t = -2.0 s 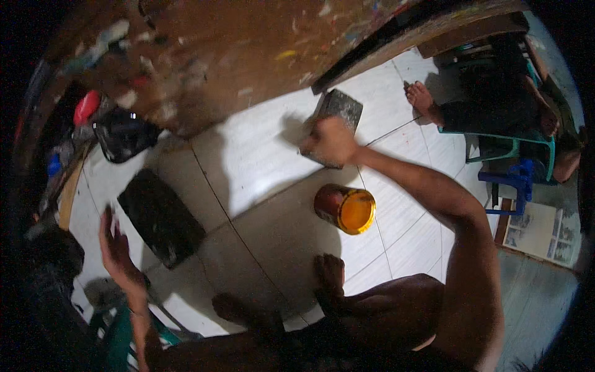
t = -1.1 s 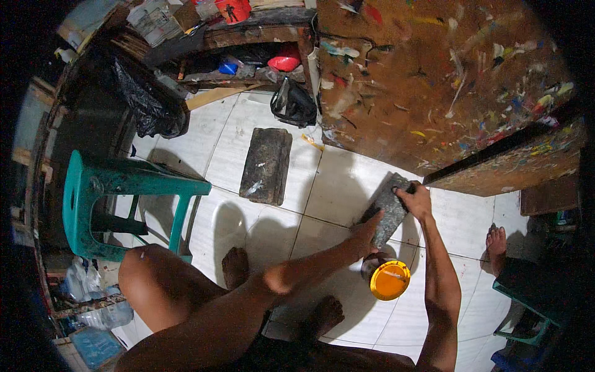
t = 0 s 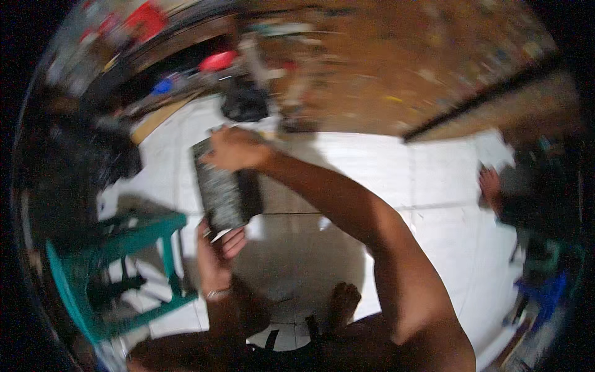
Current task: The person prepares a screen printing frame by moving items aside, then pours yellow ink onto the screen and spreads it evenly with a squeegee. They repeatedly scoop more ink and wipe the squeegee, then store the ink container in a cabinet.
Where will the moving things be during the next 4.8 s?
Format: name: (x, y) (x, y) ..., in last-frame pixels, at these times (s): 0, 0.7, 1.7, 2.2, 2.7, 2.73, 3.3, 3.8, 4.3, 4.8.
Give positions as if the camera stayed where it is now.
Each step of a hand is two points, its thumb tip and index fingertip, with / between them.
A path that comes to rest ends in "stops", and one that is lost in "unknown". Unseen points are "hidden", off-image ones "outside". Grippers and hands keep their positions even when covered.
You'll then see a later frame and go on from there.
can of bright yellow ink: hidden hidden (341, 50) (341, 50) (341, 50) (341, 50) (342, 50) (364, 145) (374, 160) (373, 156)
wide paint-spattered cabinet door: (390, 65) outside (509, 163) (141, 205) (112, 174) (113, 175) (121, 135) (122, 135) (114, 148) (114, 152)
paint-spattered cabinet door: (497, 112) (497, 112) (536, 96) (527, 107) (533, 110) stops
ink-covered spoon: hidden hidden hidden hidden hidden hidden hidden (353, 123) (371, 141) (366, 128)
left hand: (201, 220)/(225, 222) (320, 165)/(315, 154) unknown
right hand: (205, 161)/(220, 142) (414, 88)/(449, 89) (472, 105)/(479, 107) (450, 103)/(458, 98) (412, 122)/(420, 123) (401, 122)/(410, 116) (322, 60)/(354, 47) (349, 180)/(384, 115) (358, 184)/(405, 122) (359, 191)/(382, 123)

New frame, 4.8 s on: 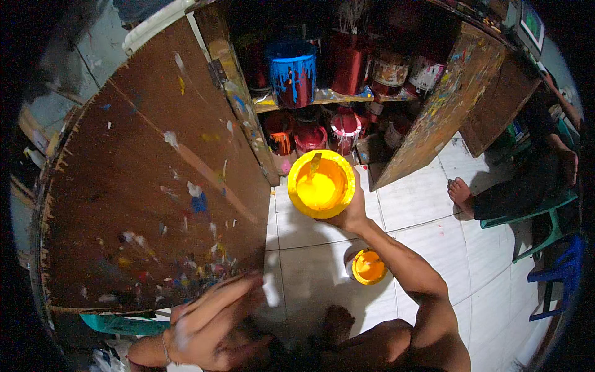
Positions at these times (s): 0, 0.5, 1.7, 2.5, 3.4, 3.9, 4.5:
speckled gray stone block: (265, 225) (265, 225) (265, 225) (265, 225) (265, 225) (265, 225) (238, 227)
can of orange-yellow ink: (367, 266) (367, 266) (356, 227) (377, 142) (382, 142) hidden hidden
can of bright yellow ink: (322, 184) (309, 276) (314, 294) stops
wide paint-spattered cabinet door: (158, 177) (158, 177) (158, 177) (158, 177) (179, 193) (324, 84) (287, 115)
paint-spattered cabinet door: (442, 107) (442, 107) (442, 107) (442, 107) (442, 107) (447, 127) (424, 122)
ink-covered spoon: (314, 167) (302, 259) hidden hidden hidden hidden hidden
left hand: (261, 359)/(250, 287) (261, 346)/(262, 326) (232, 354)/(246, 322) (242, 317)/(248, 294) (261, 303)/(261, 281) (379, 192)/(371, 182) (367, 137)/(375, 117)
right hand: (313, 207)/(329, 164) (301, 292)/(315, 256) (342, 240)/(366, 217) (359, 144)/(375, 149) (356, 197)/(354, 188) (411, 127)/(425, 119) (381, 107)/(412, 94)

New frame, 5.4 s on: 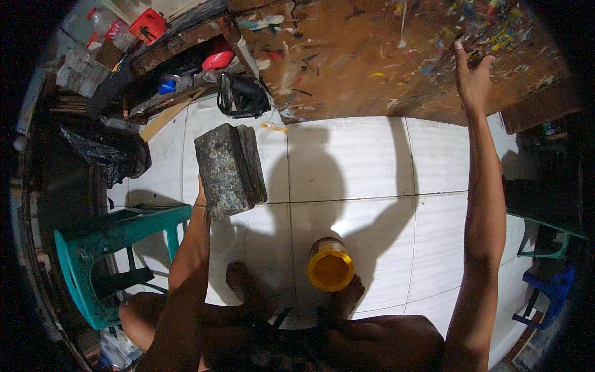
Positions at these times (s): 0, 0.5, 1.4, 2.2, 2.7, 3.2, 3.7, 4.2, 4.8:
speckled gray stone block: (223, 172) (259, 174) (298, 164) (317, 156) (370, 136) (392, 122) (398, 118) (395, 122) (395, 122)
dark flat block: (249, 166) (275, 162) hidden hidden hidden (388, 147) (381, 140) (373, 133) (373, 133)
can of bright yellow ink: (330, 266) (330, 266) (330, 266) (330, 266) (330, 266) (330, 266) (330, 266) (330, 266) (310, 289)
wide paint-spattered cabinet door: (344, 56) (344, 56) (338, 58) (335, 2) (339, 12) (344, 14) (351, 33) (371, 14) (371, 14)
paint-spattered cabinet door: (493, 70) (497, 72) (484, 78) (530, 79) (528, 78) (526, 71) (519, 80) hidden hidden
left hand: (207, 160)/(227, 158) (225, 170)/(251, 166) (255, 174)/(284, 174) (261, 153)/(279, 152) (315, 134)/(333, 132) (346, 121)/(355, 121) (355, 119)/(362, 117) (317, 228)/(326, 208) (290, 330)/(296, 232)
right hand: (452, 45)/(488, 59) (452, 43)/(488, 56) (458, 46)/(489, 54) (433, 48)/(494, 62) (435, 46)/(492, 60) (434, 47)/(493, 61) (443, 51)/(486, 52) (360, 266)/(366, 237) (336, 312)/(330, 256)

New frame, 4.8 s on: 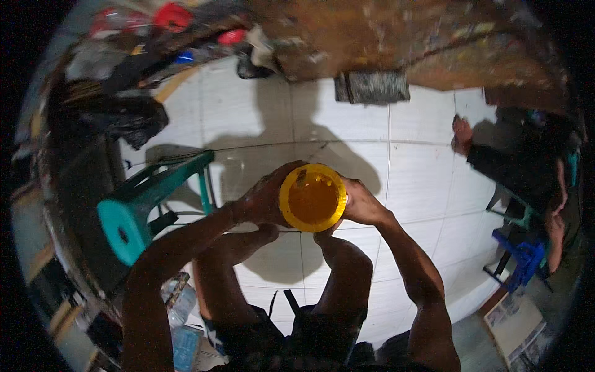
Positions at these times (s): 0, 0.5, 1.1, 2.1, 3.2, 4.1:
can of bright yellow ink: (313, 197) hidden hidden hidden outside outside

